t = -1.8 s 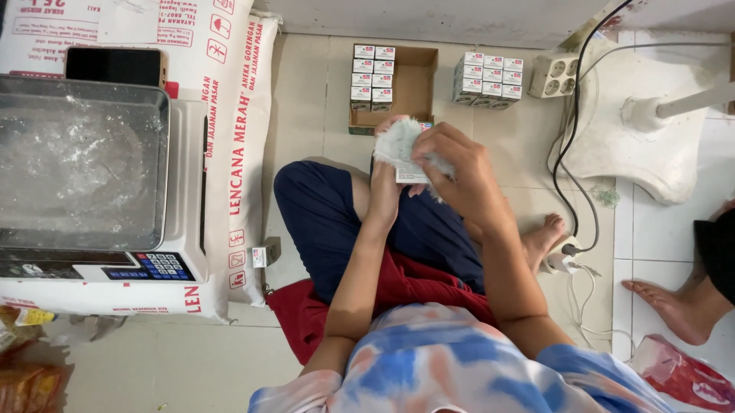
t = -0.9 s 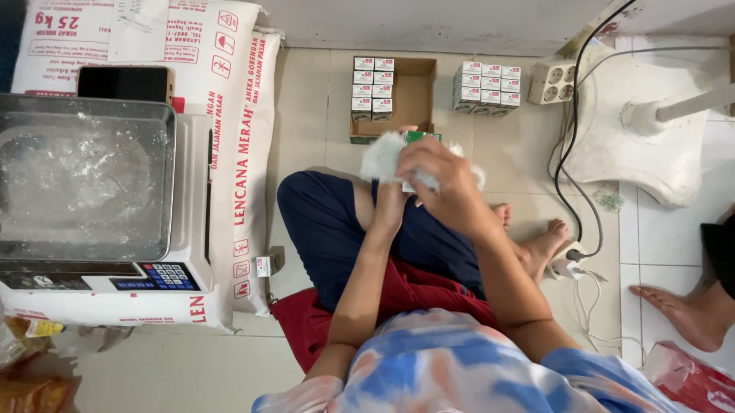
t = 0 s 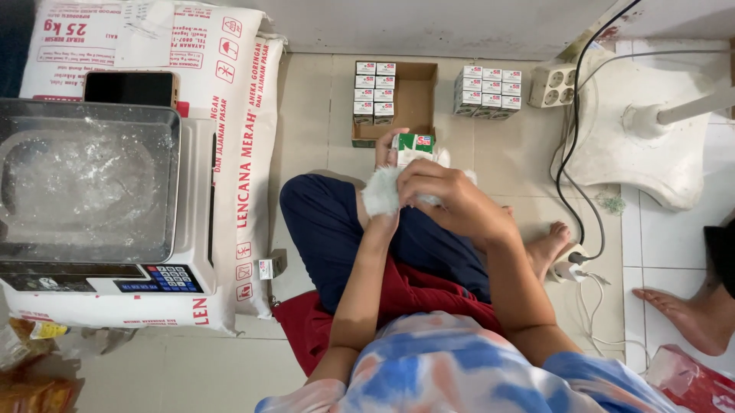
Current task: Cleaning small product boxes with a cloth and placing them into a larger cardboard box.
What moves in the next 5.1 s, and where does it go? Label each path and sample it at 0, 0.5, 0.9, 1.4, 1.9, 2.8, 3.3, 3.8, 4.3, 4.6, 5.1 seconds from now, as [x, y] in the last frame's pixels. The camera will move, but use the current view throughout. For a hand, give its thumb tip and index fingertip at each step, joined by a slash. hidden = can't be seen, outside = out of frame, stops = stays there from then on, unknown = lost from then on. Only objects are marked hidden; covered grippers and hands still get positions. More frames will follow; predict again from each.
fluffy pale grey cloth: [393, 188] [401, 180] [400, 180] [403, 170] [406, 150] [400, 155] [386, 182] [394, 189] [399, 174] [389, 198] [401, 174]
right hand: [409, 191]/[401, 199] [422, 189]/[415, 192] [420, 185]/[413, 192] [421, 176]/[415, 180] [423, 164]/[418, 168] [413, 169]/[407, 176] [402, 189]/[398, 197] [412, 193]/[407, 204] [416, 181]/[409, 192] [404, 199]/[402, 214] [419, 180]/[411, 193]

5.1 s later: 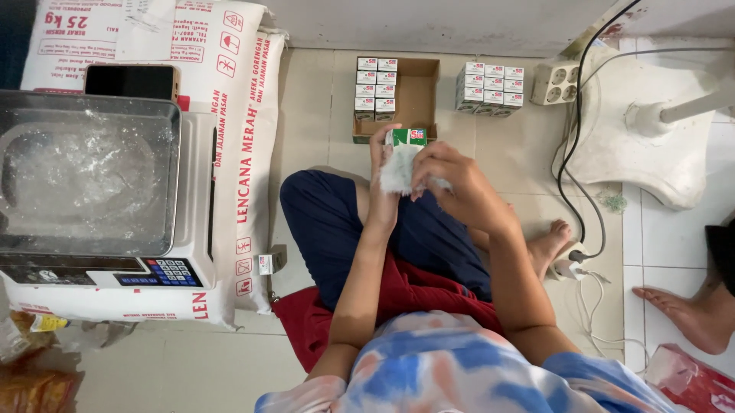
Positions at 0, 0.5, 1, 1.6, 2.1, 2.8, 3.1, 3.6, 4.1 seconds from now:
small green and white carton: [408, 156] [414, 167] [418, 170] [406, 156] [409, 161] [412, 157] [415, 157] [409, 160] [413, 165]
fluffy pale grey cloth: [402, 170] [406, 142] [403, 149] [396, 171] [405, 149] [400, 163] [396, 166] [399, 158] [404, 140]
left hand: [388, 147]/[396, 129] [395, 155]/[397, 135] [397, 156]/[406, 140] [385, 147]/[396, 129] [386, 149]/[390, 128] [376, 144]/[402, 129] [368, 149]/[400, 127] stops
right hand: [420, 176]/[412, 189] [422, 155]/[411, 165] [417, 161]/[406, 172] [415, 175]/[408, 188] [422, 160]/[412, 167] [417, 170]/[407, 178] [408, 177]/[398, 184] [414, 170]/[407, 178] [419, 156]/[410, 166]

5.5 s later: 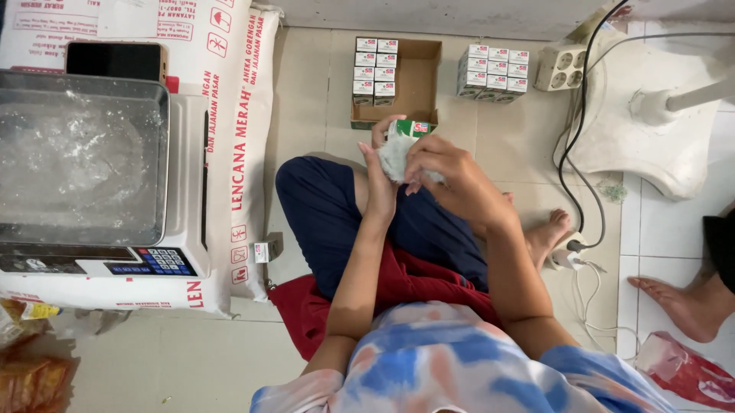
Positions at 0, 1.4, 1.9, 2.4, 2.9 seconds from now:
small green and white carton: [411, 148] [384, 141] [392, 147] [399, 141] [400, 147]
fluffy pale grey cloth: [400, 159] [402, 155] [460, 117] [398, 150] [397, 143]
left hand: [359, 142]/[401, 117] [359, 130]/[377, 122] [371, 131]/[387, 117] [373, 136]/[385, 115] [365, 135]/[390, 116]
right hand: [413, 169]/[408, 176] [426, 176]/[428, 168] [494, 145]/[479, 106] [401, 160]/[402, 159] [407, 157]/[396, 138]

